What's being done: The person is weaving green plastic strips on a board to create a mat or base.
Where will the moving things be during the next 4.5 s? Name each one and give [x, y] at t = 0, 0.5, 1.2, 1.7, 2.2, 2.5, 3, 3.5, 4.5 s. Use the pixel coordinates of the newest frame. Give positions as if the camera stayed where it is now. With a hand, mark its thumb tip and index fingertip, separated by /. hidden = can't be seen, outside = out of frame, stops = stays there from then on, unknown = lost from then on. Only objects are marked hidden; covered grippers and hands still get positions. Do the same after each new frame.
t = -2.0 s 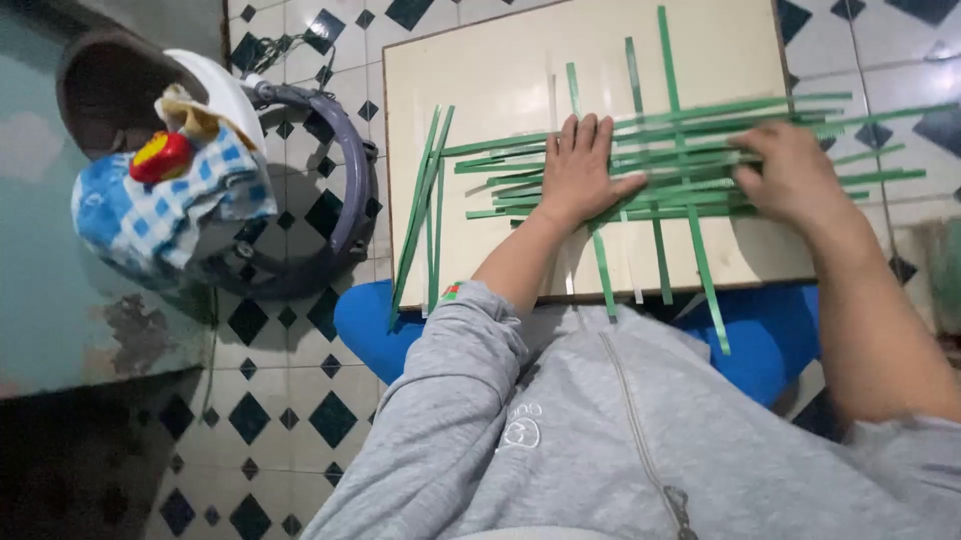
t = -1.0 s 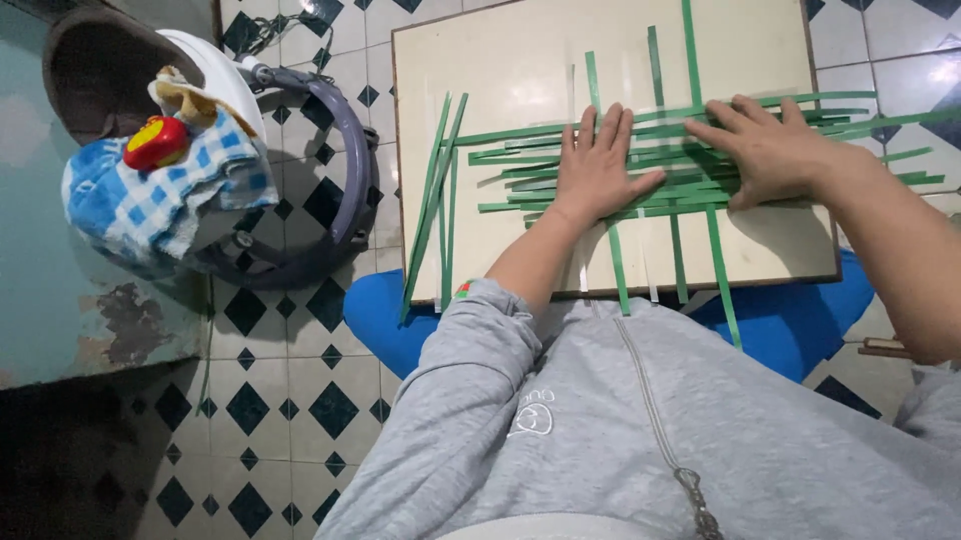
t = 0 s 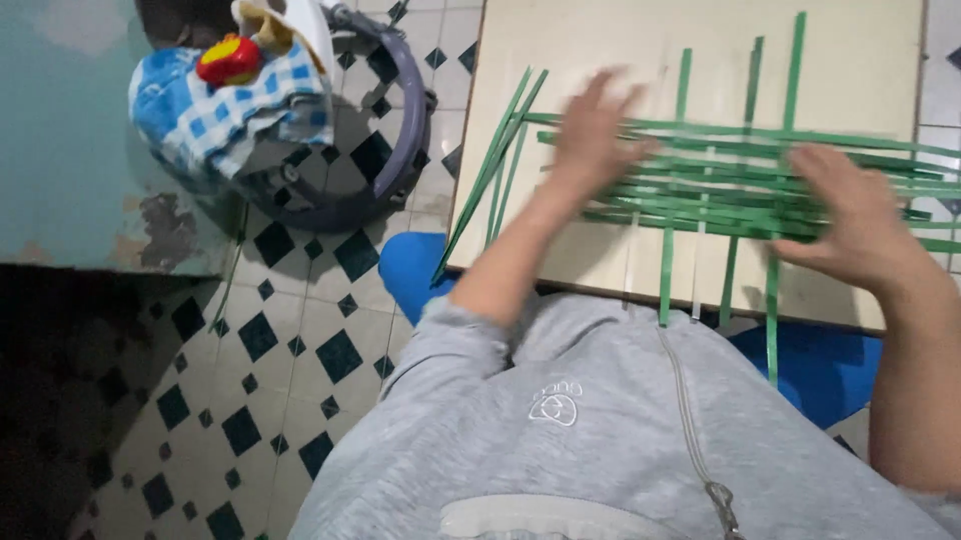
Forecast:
dark green plastic strip: [490, 174] [487, 166] [482, 166] [481, 172] [908, 155] outside outside [954, 116] [925, 117]
left hand: [661, 144]/[643, 86] [475, 192]/[471, 178] [465, 185]/[471, 186] [468, 185]/[472, 197] [786, 234]/[786, 231] [755, 174]/[741, 115] [748, 182]/[731, 121] stops
right hand: [772, 246]/[788, 153] [816, 246]/[833, 193] [809, 269]/[818, 224] [793, 268]/[798, 223] [848, 167]/[897, 134] outside outside/[931, 78] [892, 117]/[873, 108] [768, 108]/[768, 79]

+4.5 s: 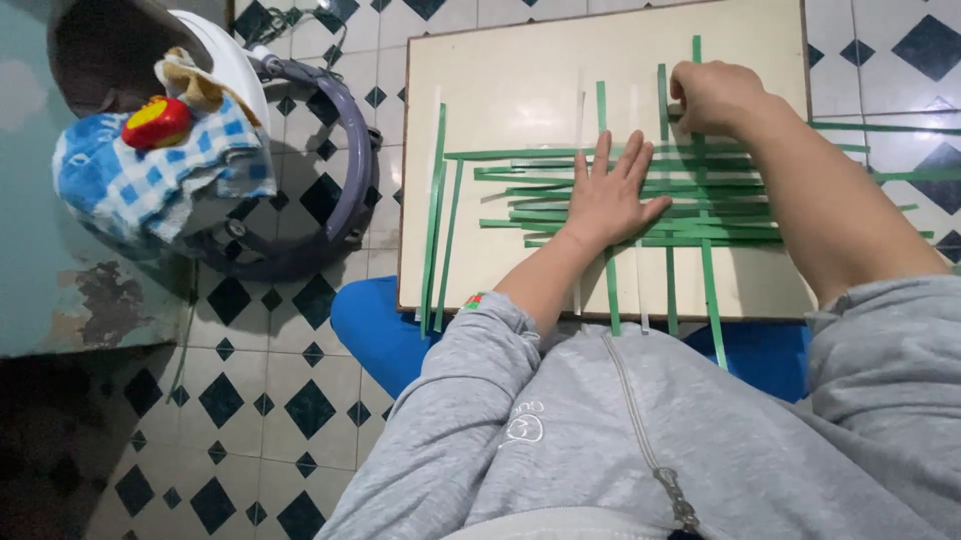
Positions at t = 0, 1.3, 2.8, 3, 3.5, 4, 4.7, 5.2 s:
dark green plastic strip: [818, 125] [820, 143] [811, 97] [784, 109] [788, 123] [777, 136] [786, 122] [781, 124]
right hand: [684, 128]/[680, 101] [686, 130]/[698, 120] [682, 133]/[689, 125] [662, 112]/[668, 111] [666, 81]/[663, 90] [657, 74]/[653, 79] [664, 106]/[661, 107] [664, 138]/[669, 120]

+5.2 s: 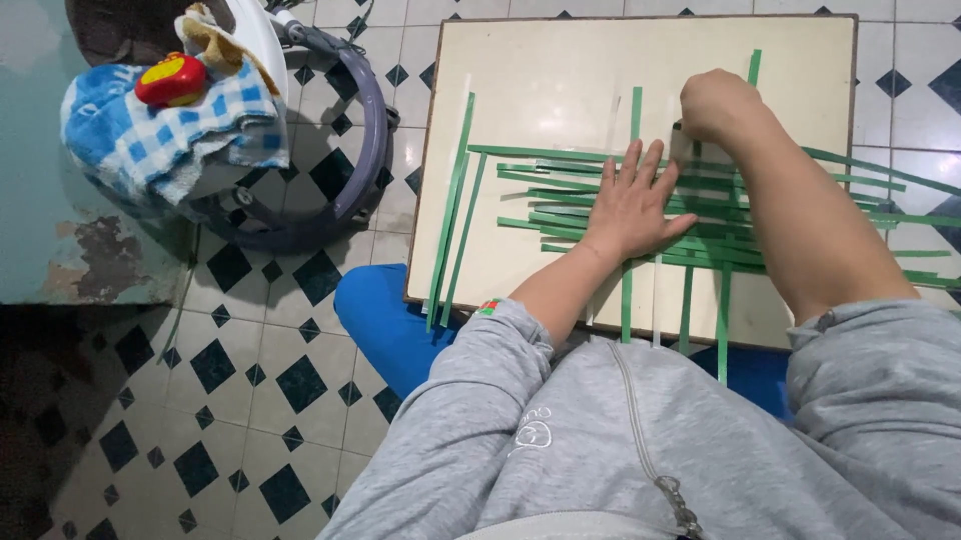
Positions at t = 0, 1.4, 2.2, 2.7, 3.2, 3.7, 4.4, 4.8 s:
dark green plastic strip: [818, 153] [798, 153] [751, 142] [743, 139] [727, 142] [709, 148] [698, 153] [698, 153]
long bright green plastic strip: [731, 216] [731, 216] [731, 216] [731, 216] [731, 216] [731, 216] [741, 251] [730, 246]
right hand: [694, 153]/[702, 135] [660, 149]/[658, 136] [761, 115]/[754, 106] [759, 144]/[758, 141] [773, 150]/[765, 144] [749, 135]/[744, 133] [733, 307]/[764, 270] [722, 317]/[737, 287]

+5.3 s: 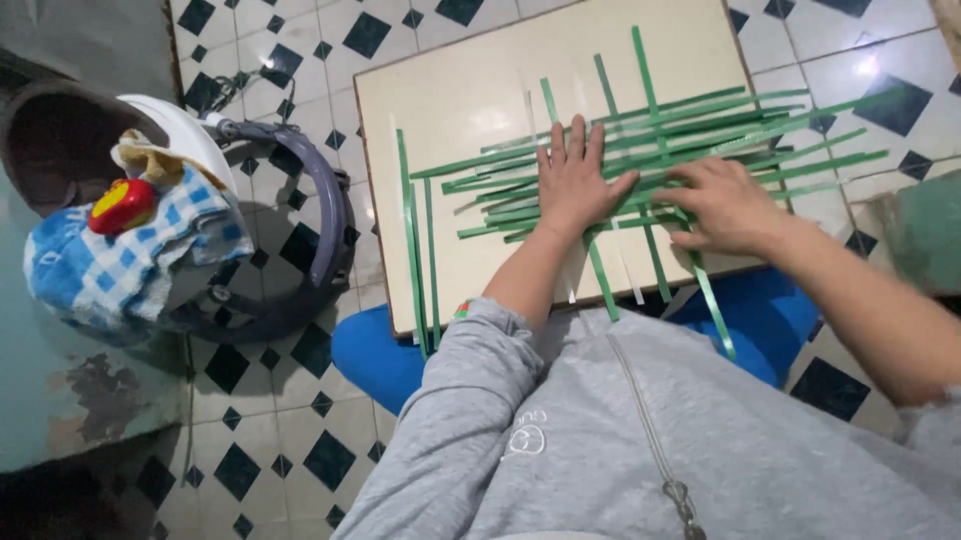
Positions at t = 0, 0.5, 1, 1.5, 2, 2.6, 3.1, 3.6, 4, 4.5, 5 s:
dark green plastic strip: hidden hidden hidden hidden hidden hidden hidden [404, 234] [383, 246] [445, 241] [498, 239]
bunch of green and white strips: [414, 240] [414, 240] [414, 240] [414, 240] [414, 240] [414, 240] [415, 237] [399, 223] [384, 221] [429, 225] [477, 199]
left hand: [639, 175]/[600, 128] [638, 170]/[599, 126] [639, 168]/[603, 123] [639, 169]/[601, 122] [637, 167]/[599, 121] [637, 168]/[598, 122] [435, 259]/[400, 242] [402, 266]/[376, 251] [382, 275]/[380, 270] [455, 270]/[451, 271] [503, 265]/[498, 265]
right hand: [672, 237]/[656, 197] [626, 219]/[629, 211] [716, 210]/[662, 116] [699, 212]/[644, 120] [694, 212]/[641, 119] [702, 204]/[641, 118] [730, 208]/[733, 147] [712, 241]/[711, 186] [679, 244]/[667, 196] [512, 257]/[508, 238] [495, 244]/[498, 247]

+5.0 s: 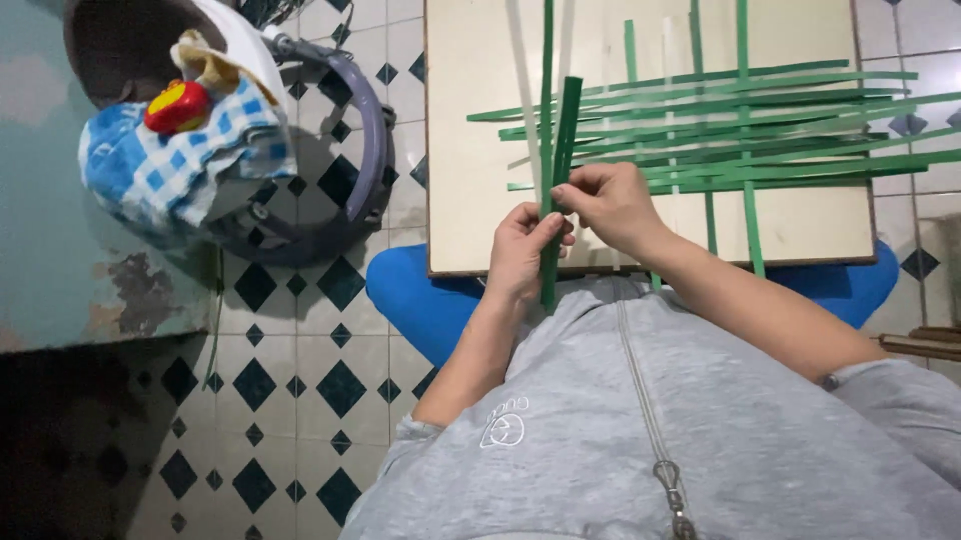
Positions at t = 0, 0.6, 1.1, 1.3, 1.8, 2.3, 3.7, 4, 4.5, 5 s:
dark green plastic strip: [560, 187] [702, 111] [797, 138] [909, 134] [873, 120] [838, 115] [857, 7] [860, 7] [857, 22] [815, 39]
bunch of green and white strips: [545, 143] [449, 206] [475, 181] [471, 179] [464, 171] stops
left hand: [561, 215]/[554, 216] [468, 234]/[463, 209] [482, 213]/[447, 190] [474, 220]/[447, 197] [674, 151]/[665, 122] [715, 141]/[695, 85] [717, 140]/[694, 78] [718, 142]/[691, 78] stops
right hand: [557, 191]/[559, 195] [688, 103]/[693, 110] [845, 87]/[829, 81] outside/[947, 72] [844, 108]/[835, 82] [792, 90]/[768, 87] [810, 16]/[783, 33] [811, 21]/[786, 35] [770, 57]/[756, 60] [679, 71]/[684, 65]

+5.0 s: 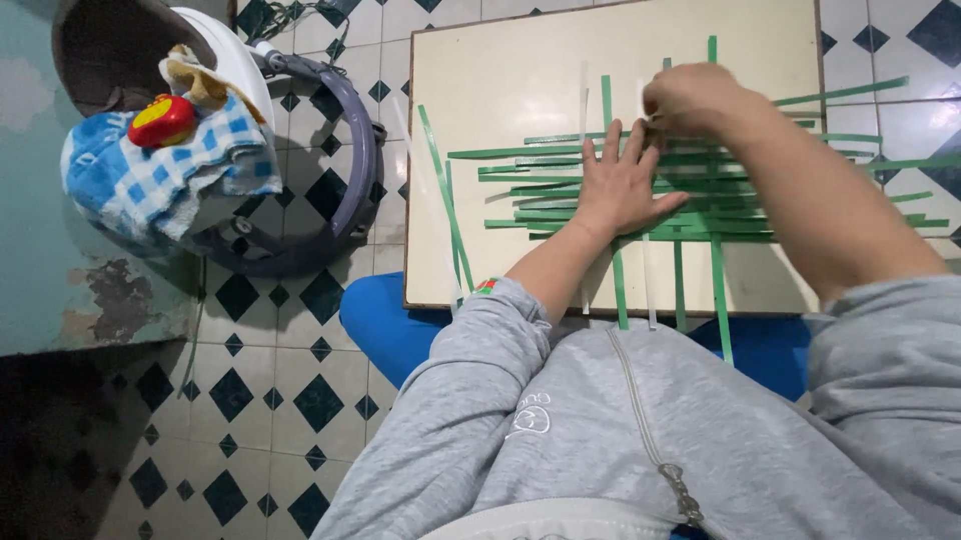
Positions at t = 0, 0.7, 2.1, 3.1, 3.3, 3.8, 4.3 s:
dark green plastic strip: [781, 102] [748, 99] [729, 96] [738, 117] [740, 119] [738, 99] [731, 111]
right hand: [653, 121]/[659, 115] [639, 115]/[628, 87] [629, 110]/[632, 113] [638, 122]/[637, 105] [629, 116]/[630, 109] [712, 86]/[710, 84] [760, 112]/[754, 108]

